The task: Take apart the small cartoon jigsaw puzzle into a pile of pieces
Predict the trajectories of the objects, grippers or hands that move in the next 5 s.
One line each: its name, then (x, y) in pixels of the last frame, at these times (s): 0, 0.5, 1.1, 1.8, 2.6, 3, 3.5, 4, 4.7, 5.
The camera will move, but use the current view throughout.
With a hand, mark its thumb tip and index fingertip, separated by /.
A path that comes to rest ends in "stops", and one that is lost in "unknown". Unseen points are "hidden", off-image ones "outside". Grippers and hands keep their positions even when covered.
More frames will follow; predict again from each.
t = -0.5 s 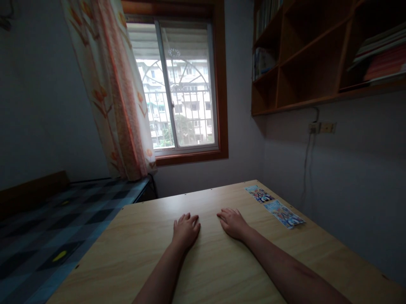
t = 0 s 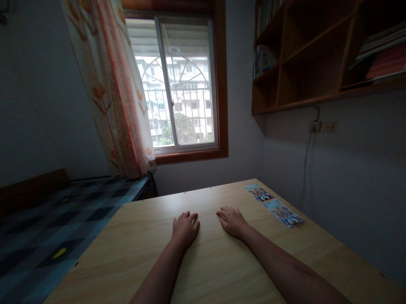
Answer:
Bluey cartoon picture sheet: (284, 213) (284, 213) (284, 213) (284, 213) (284, 213) (284, 213) (274, 215) (264, 217) (210, 303) outside
right hand: (220, 219)/(216, 215) (221, 219)/(217, 214) (221, 219)/(217, 214) (221, 219)/(217, 214) (221, 219)/(217, 214) (230, 212)/(228, 209) unknown

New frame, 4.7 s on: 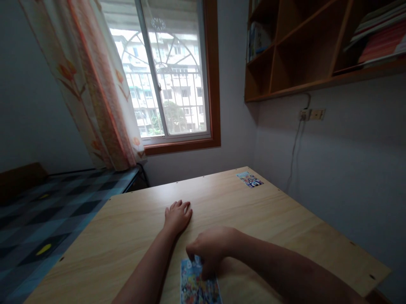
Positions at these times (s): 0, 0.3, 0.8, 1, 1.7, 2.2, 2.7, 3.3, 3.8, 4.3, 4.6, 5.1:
small cartoon jigsaw puzzle: (250, 179) (250, 179) (250, 179) (243, 182) (206, 211) (204, 222) (202, 225) (203, 226) (203, 226) (204, 228) stops
left hand: (190, 209)/(189, 204) (190, 210)/(189, 204) (190, 210)/(189, 204) (190, 209)/(189, 204) (192, 209)/(192, 202) (193, 209)/(193, 204) (193, 211)/(192, 206) (191, 209)/(187, 209) (192, 210)/(190, 212) stops
right hand: (206, 282)/(191, 259) (208, 214)/(208, 210) (248, 186)/(250, 184) (238, 189)/(241, 189) (208, 210)/(207, 203) (207, 215)/(205, 206) (209, 206)/(210, 202) (208, 209)/(210, 205) (209, 209)/(211, 206) stops

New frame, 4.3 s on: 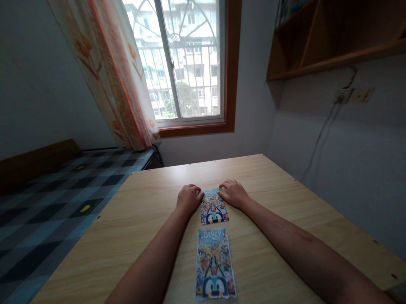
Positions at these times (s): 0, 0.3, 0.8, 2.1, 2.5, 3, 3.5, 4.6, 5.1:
left hand: (202, 193)/(201, 192) (202, 193)/(201, 192) (201, 194)/(201, 193) (202, 195)/(205, 191) (201, 195)/(204, 195) (200, 192)/(202, 192) (201, 192)/(204, 192) (195, 188)/(199, 187) (196, 190)/(201, 188)
right hand: (219, 193)/(220, 189) (220, 191)/(220, 190) (221, 191)/(221, 190) (220, 191)/(219, 192) (222, 190)/(220, 189) (219, 191)/(216, 187) (213, 202)/(207, 196) (213, 206)/(207, 203) (212, 208)/(206, 202)

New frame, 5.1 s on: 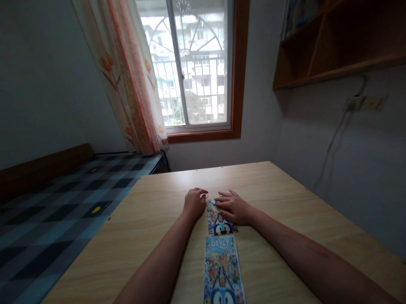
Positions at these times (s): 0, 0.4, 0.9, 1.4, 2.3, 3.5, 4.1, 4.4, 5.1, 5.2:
left hand: (203, 195)/(208, 194) (207, 200)/(213, 198) (210, 196)/(212, 197) (204, 193)/(207, 194) (204, 196)/(208, 195) (216, 201)/(218, 198) (216, 197)/(217, 200) (206, 193)/(208, 195) (218, 205)/(217, 205) (217, 205)/(217, 205)
right hand: (219, 214)/(213, 208) (219, 214)/(212, 203) (219, 209)/(214, 199) (222, 200)/(218, 193) (224, 204)/(220, 200) (226, 199)/(226, 198) (224, 199)/(223, 200) (227, 196)/(225, 197) (222, 205)/(223, 200) (222, 207)/(224, 203)

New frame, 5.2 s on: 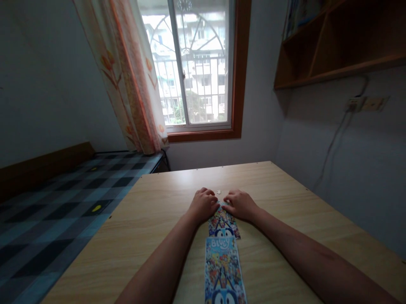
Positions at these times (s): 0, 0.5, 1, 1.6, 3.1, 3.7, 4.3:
left hand: (218, 205)/(218, 205) (217, 204)/(218, 202) (217, 202)/(218, 202) (214, 199)/(217, 199) (208, 193)/(211, 193) (216, 211)/(216, 209) (216, 208)/(219, 209)

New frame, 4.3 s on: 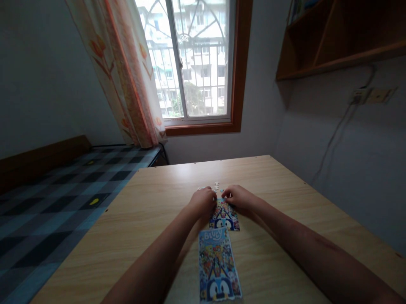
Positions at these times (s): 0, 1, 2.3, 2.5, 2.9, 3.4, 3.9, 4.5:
left hand: (213, 202)/(215, 202) (212, 203)/(215, 200) (207, 194)/(209, 194) (206, 193)/(208, 193) (205, 193)/(206, 195) (206, 193)/(208, 196) (210, 195)/(211, 197) (212, 189)/(215, 188)
right hand: (227, 200)/(222, 200) (229, 201)/(219, 200) (228, 201)/(220, 199) (228, 201)/(221, 198) (227, 202)/(224, 201) (226, 187)/(220, 187) (224, 195)/(218, 196) (223, 197)/(214, 195)

